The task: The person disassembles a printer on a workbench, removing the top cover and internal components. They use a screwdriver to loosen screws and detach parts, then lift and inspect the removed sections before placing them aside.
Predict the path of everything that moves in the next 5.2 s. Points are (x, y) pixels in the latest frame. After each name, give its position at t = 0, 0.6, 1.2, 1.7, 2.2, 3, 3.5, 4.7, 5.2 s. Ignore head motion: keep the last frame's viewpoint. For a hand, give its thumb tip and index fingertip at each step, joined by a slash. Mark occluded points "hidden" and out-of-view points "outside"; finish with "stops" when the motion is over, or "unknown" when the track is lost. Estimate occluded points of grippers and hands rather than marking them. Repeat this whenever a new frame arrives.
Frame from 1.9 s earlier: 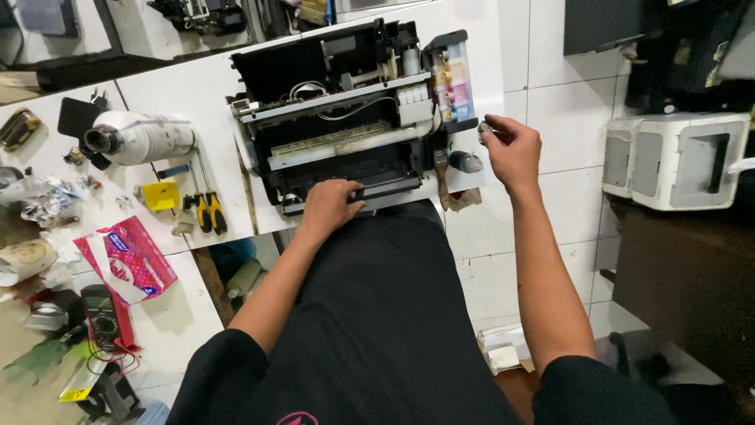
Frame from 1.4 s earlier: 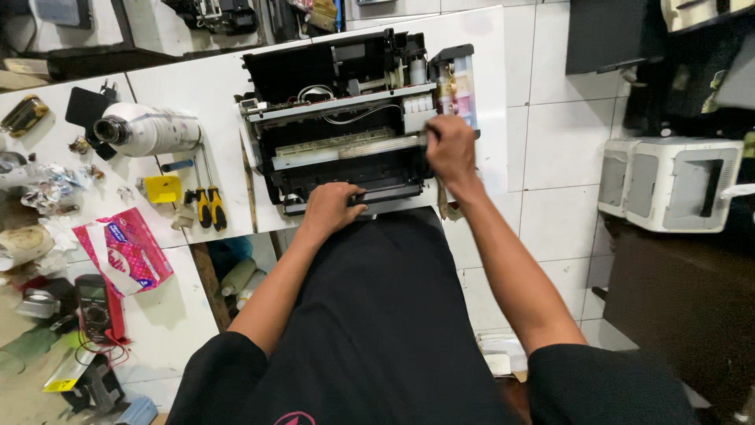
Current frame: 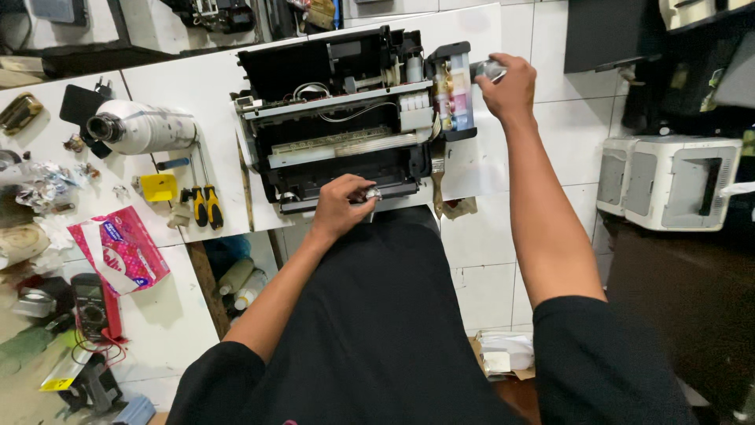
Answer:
small bluish squeeze bottle: (487, 71) (485, 71) (485, 71) (485, 71) (485, 71) (485, 71) (485, 71) (485, 71) (455, 80)
crumpled ink-stained tissue: (372, 195) (417, 191) hidden hidden hidden hidden (458, 142) (522, 82) (478, 96)
left hand: (375, 196)/(375, 186) (418, 198)/(420, 176) (395, 208)/(405, 198) (392, 200)/(403, 199) (393, 200)/(403, 199) (394, 199)/(405, 198) (393, 200)/(406, 196) (400, 204)/(404, 197) (393, 162)/(382, 128)
right hand: (477, 76)/(491, 56) (414, 199)/(416, 188) (427, 162)/(423, 157) (430, 168)/(430, 166) (439, 158)/(438, 158) (429, 183)/(430, 183) (452, 143)/(453, 139) (499, 85)/(518, 50) (442, 90)/(459, 64)

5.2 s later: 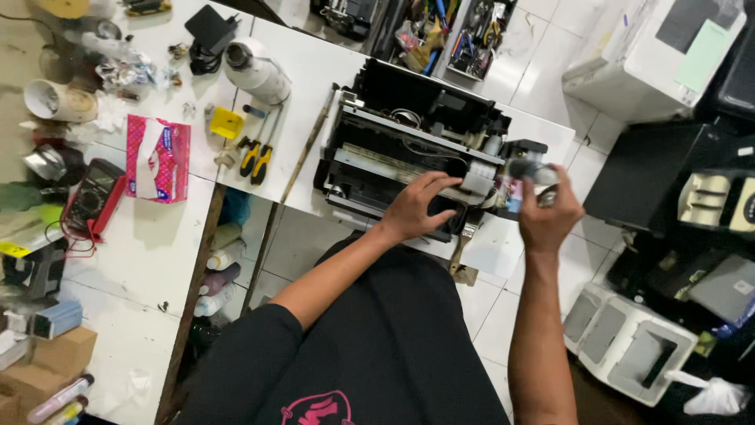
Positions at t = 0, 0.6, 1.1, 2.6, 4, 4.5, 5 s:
multicolour ink tank unit: (517, 183) (517, 183) (517, 183) (546, 183) (532, 187) (520, 193) (521, 193)
small bluish squeeze bottle: (533, 174) (291, 143) (285, 139) stops
crumpled ink-stained tissue: (546, 195) (501, 206) (464, 215) (512, 200) (503, 197) (528, 174) (547, 160)
left hand: (453, 209)/(460, 179) (300, 146)/(280, 127) (288, 155)/(265, 133) (497, 211)/(510, 202) (493, 216)/(495, 211) stops
right hand: (520, 176)/(544, 164) (281, 186)/(286, 162) (449, 204)/(456, 191) (519, 197)/(521, 191) (504, 185)/(503, 182) (526, 173)/(527, 169) (547, 159)/(549, 155)

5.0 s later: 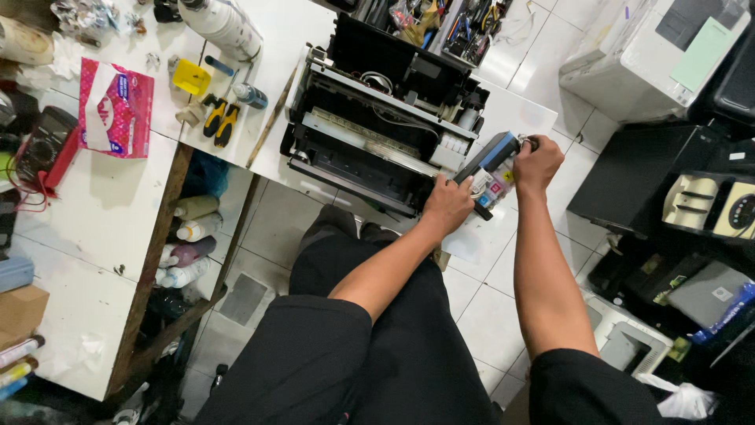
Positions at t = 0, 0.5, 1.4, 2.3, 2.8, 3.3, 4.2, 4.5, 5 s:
multicolour ink tank unit: (491, 174) (488, 171) (497, 167) (508, 159) (497, 173) (497, 162) (493, 160) (491, 158) (505, 144)
crumpled ink-stained tissue: (525, 144) (500, 157) (283, 147) (258, 130) hidden hidden hidden hidden hidden
left hand: (465, 198)/(470, 190) (467, 199)/(469, 199) (290, 147)/(297, 130) (278, 139)/(277, 127) (271, 113)/(273, 100) (305, 95)/(297, 79) (310, 102)/(307, 85) (308, 103)/(307, 85) (304, 105)/(300, 71)
right hand: (525, 143)/(527, 139) (496, 157)/(497, 150) (477, 186)/(493, 199) (485, 180)/(489, 187) (473, 201)/(500, 209) (478, 168)/(518, 164) (472, 173)/(502, 171) (468, 169)/(502, 167) (484, 157)/(497, 138)

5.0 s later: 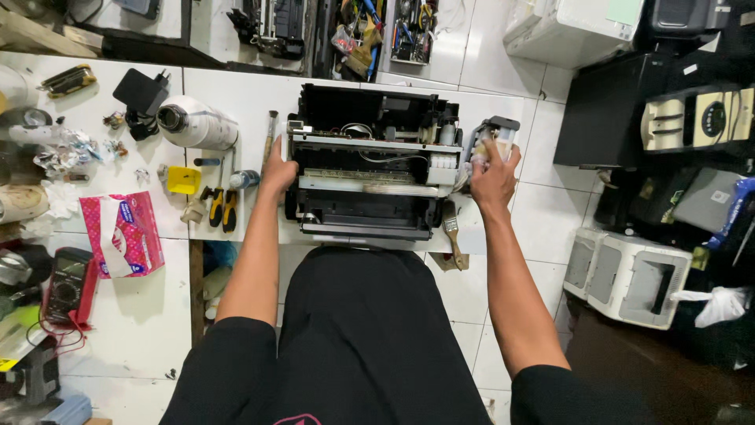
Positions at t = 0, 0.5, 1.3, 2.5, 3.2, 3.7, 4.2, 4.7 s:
open black printer chassis: (372, 163) (374, 163) (378, 160) (383, 134) (381, 130) (383, 127) (385, 133) (393, 120)
left hand: (296, 168)/(281, 137) (299, 164)/(284, 139) (292, 151)/(283, 137) (323, 106)/(310, 74) (325, 97)/(316, 63) (327, 96)/(317, 63) (335, 98)/(324, 59) (351, 91)/(347, 53)
right hand: (476, 162)/(482, 142) (458, 163)/(458, 166) (468, 160)/(466, 161) (470, 171)/(466, 169) (461, 168)/(459, 158) (461, 168)/(460, 161) stops

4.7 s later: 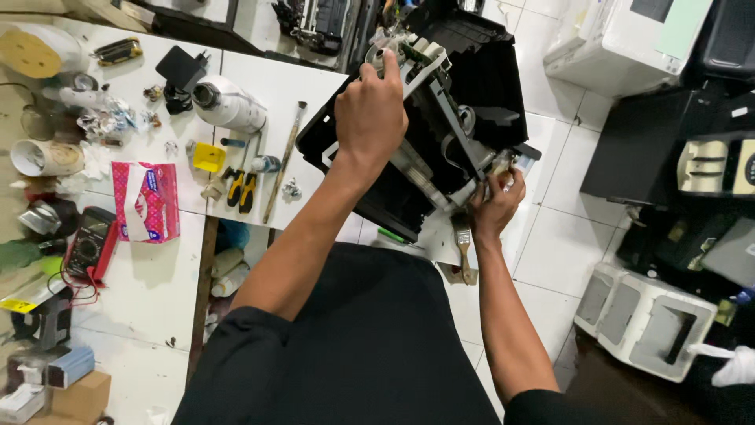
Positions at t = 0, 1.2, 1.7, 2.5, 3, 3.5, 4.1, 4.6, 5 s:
open black printer chassis: (422, 124) (409, 138) (390, 160) (387, 170) (376, 167) (380, 167) (380, 168) (377, 169) (384, 168)
multicolour ink tank unit: (514, 169) (515, 165) (507, 168) (527, 180) (512, 164) (510, 174) (511, 173) (508, 172) (519, 173)
left hand: (384, 91)/(385, 52) (385, 116)/(371, 85) (317, 143)/(309, 128) (305, 153)/(306, 146) (303, 148)/(303, 144) (298, 150)/(297, 140) (313, 161)/(280, 129) (435, 166)/(441, 170) (435, 163)/(442, 170)
right hand: (484, 185)/(486, 177) (485, 185)/(482, 174) (491, 183)/(506, 164) (506, 190)/(543, 174) (508, 180)/(529, 161) (465, 192)/(462, 205) (496, 195)/(528, 196) (492, 198)/(510, 192) (502, 199)/(520, 199)

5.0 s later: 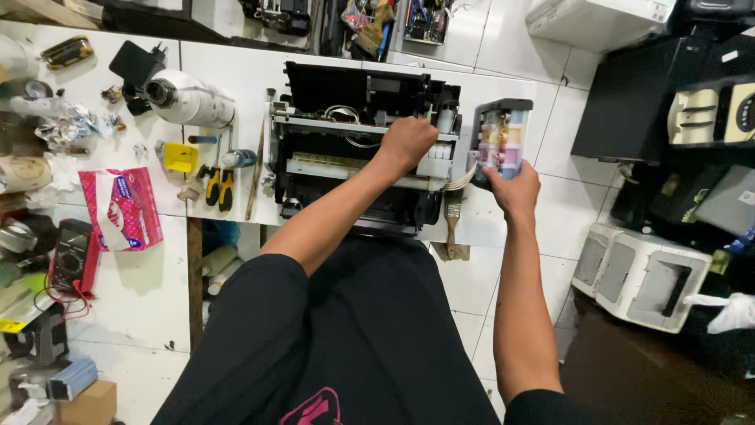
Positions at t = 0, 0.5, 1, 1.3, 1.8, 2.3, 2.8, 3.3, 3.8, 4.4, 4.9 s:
open black printer chassis: (363, 149) (383, 144) (367, 139) (360, 127) (352, 139) (346, 138) (333, 139) (344, 141) (362, 132) (365, 134) (372, 137)
multicolour ink tank unit: (501, 142) (523, 139) (534, 132) (528, 128) (516, 141) (509, 147) (494, 157) (500, 158) (534, 162) (489, 146) (490, 148)
left hand: (414, 138)/(422, 146) (415, 121)/(420, 125) (394, 121)/(408, 123) (376, 104)/(391, 109) (370, 119)/(384, 118) (345, 114)/(363, 115) (334, 119)/(349, 119) (345, 121)/(358, 122) (386, 111)/(408, 111) (420, 120)/(428, 124) (423, 120)/(432, 120)
right hand: (486, 171)/(504, 169) (497, 176)/(520, 172) (506, 167)/(528, 161) (506, 165)/(524, 154) (492, 185)/(523, 168) (491, 203)/(525, 178) (481, 215)/(516, 183) (485, 216)/(521, 184) (510, 193)/(528, 194) (474, 174)/(491, 171) (471, 174)/(494, 170)

